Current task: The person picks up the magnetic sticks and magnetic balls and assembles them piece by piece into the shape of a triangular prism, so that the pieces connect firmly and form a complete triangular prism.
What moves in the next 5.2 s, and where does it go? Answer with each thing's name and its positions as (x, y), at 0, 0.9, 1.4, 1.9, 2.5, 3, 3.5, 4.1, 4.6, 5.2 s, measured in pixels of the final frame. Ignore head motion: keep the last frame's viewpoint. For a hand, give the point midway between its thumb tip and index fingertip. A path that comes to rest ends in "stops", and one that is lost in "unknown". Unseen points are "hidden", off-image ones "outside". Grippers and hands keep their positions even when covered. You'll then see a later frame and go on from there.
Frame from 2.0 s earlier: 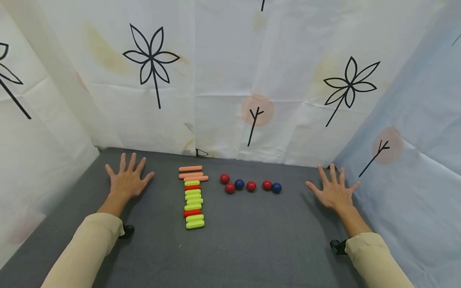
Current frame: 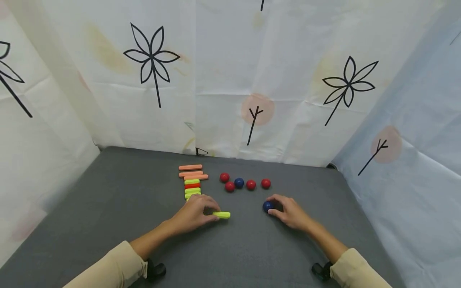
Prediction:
blue magnetic ball: (268, 206) (257, 214) (258, 212) (258, 213) (258, 212) (258, 213) (258, 214) (260, 218) stops
short yellow magnetic stick: (222, 215) (244, 213) (244, 212) (244, 212) (245, 210) (245, 211) (244, 210) (250, 208) stops
red magnetic ball: (225, 178) (225, 178) (225, 178) (225, 177) (221, 182) (230, 206) (232, 206) (241, 199) (247, 198) (246, 198)
short yellow magnetic stick: (195, 216) (195, 216) (195, 216) (195, 216) (195, 216) (195, 216) (195, 216) (195, 216) (195, 217) (219, 217)
left hand: (218, 218) (241, 213) (225, 181) (225, 176) (222, 181) (231, 204) (234, 205) (206, 209) (194, 219) (218, 216)
right hand: (267, 207) (254, 215) (255, 214) (255, 213) (256, 214) (256, 215) (256, 213) (258, 219) (258, 223) (257, 224)

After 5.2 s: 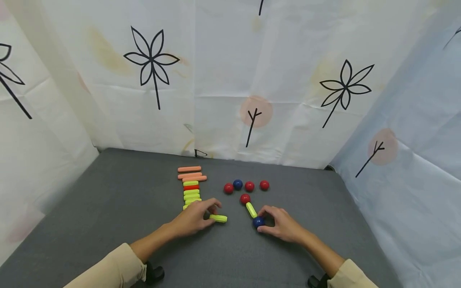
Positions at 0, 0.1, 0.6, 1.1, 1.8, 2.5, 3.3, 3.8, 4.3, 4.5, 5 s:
short yellow magnetic stick: (218, 218) (225, 220) (244, 219) stops
short red magnetic stick: (192, 212) (192, 212) (192, 212) (192, 212) (190, 215) (203, 213) (238, 206) stops
red magnetic ball: (228, 189) (228, 189) (228, 189) (228, 189) (228, 189) (228, 189) (228, 189) (228, 189) (228, 190) (226, 197) (228, 217)
left hand: (217, 217) (223, 218) (243, 218) (232, 211) (189, 213) (200, 212) (235, 206) (228, 191) (229, 189) (226, 194) (228, 215)

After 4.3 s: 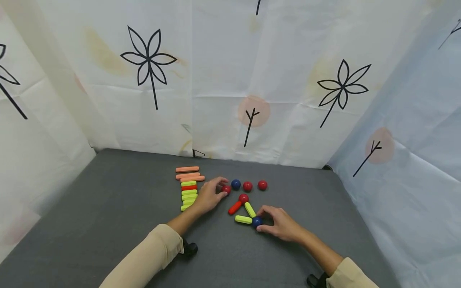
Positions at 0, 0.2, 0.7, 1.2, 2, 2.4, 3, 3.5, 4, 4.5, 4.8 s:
red magnetic ball: (226, 190) (224, 197) (227, 217) (231, 219) (231, 219) (230, 219) (231, 222) stops
short yellow magnetic stick: (186, 208) (186, 208) (186, 208) (186, 208) (186, 208) (186, 208) (186, 208) (190, 209) (225, 200) (243, 192) (244, 192)
left hand: (227, 189) (224, 194) (226, 215) (231, 217) (231, 216) (232, 217) (200, 205) (191, 211) (224, 200) (244, 191) (240, 193)
right hand: (255, 225) (255, 225) (255, 225) (249, 208) (244, 199) (250, 212) (252, 219) stops

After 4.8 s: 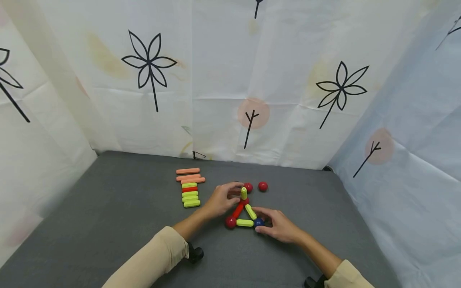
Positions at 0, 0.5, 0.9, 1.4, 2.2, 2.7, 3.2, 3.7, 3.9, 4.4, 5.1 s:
short yellow magnetic stick: (192, 203) (192, 203) (193, 205) (215, 208) (232, 218) stops
blue magnetic ball: (236, 186) (236, 186) (236, 186) (236, 186) (236, 186) (236, 186) (236, 186) (231, 195) (231, 205) (233, 211) (233, 212)
left hand: (240, 194) (196, 197) (193, 206) (215, 207) (232, 217) (230, 188) (237, 184) (232, 189) (232, 198) (234, 206) (236, 185)

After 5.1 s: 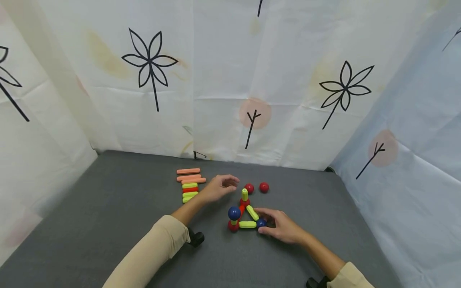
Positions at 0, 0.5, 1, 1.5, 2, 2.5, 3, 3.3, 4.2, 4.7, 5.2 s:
long orange magnetic stick: (194, 181) (194, 181) (194, 181) (194, 181) (194, 181) (194, 181) (194, 181) (194, 181) (200, 170) (227, 196) (239, 201)
left hand: (237, 186) (248, 188) (243, 182) (241, 185) (246, 186) (201, 176) (186, 180) (187, 180) (192, 172) (226, 198) (238, 207)

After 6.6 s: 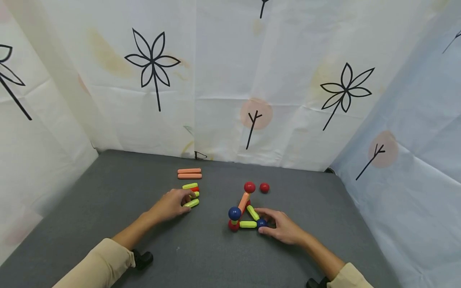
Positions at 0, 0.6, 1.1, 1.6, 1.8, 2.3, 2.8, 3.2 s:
blue magnetic ball: (262, 224) (262, 225) (262, 225) (262, 224) (262, 225) (261, 224) (254, 230) (243, 227)
red magnetic ball: (248, 204) (248, 204) (248, 204) (248, 204) (248, 204) (248, 204) (252, 205) (257, 205)
short yellow magnetic stick: (248, 224) (248, 224) (248, 224) (248, 224) (248, 224) (248, 224) (242, 223) (237, 213)
red magnetic ball: (233, 226) (233, 226) (233, 226) (233, 226) (233, 226) (235, 226) (232, 217) (232, 203)
short yellow magnetic stick: (234, 222) (234, 222) (234, 222) (234, 222) (234, 221) (235, 219) (230, 209) (232, 195)
blue magnetic ball: (234, 214) (234, 214) (234, 214) (235, 217) (236, 211) (236, 209) (231, 199) (233, 185)
red magnetic ball: (249, 187) (249, 187) (249, 187) (249, 187) (249, 187) (249, 187) (256, 189) (261, 189)
short yellow magnetic stick: (191, 204) (225, 194) (244, 198) (244, 198) (244, 197) (244, 197) (244, 193) (247, 187)
left hand: (192, 205) (222, 191) (240, 192) (245, 203) (243, 206) (239, 211) (233, 210) (231, 197)

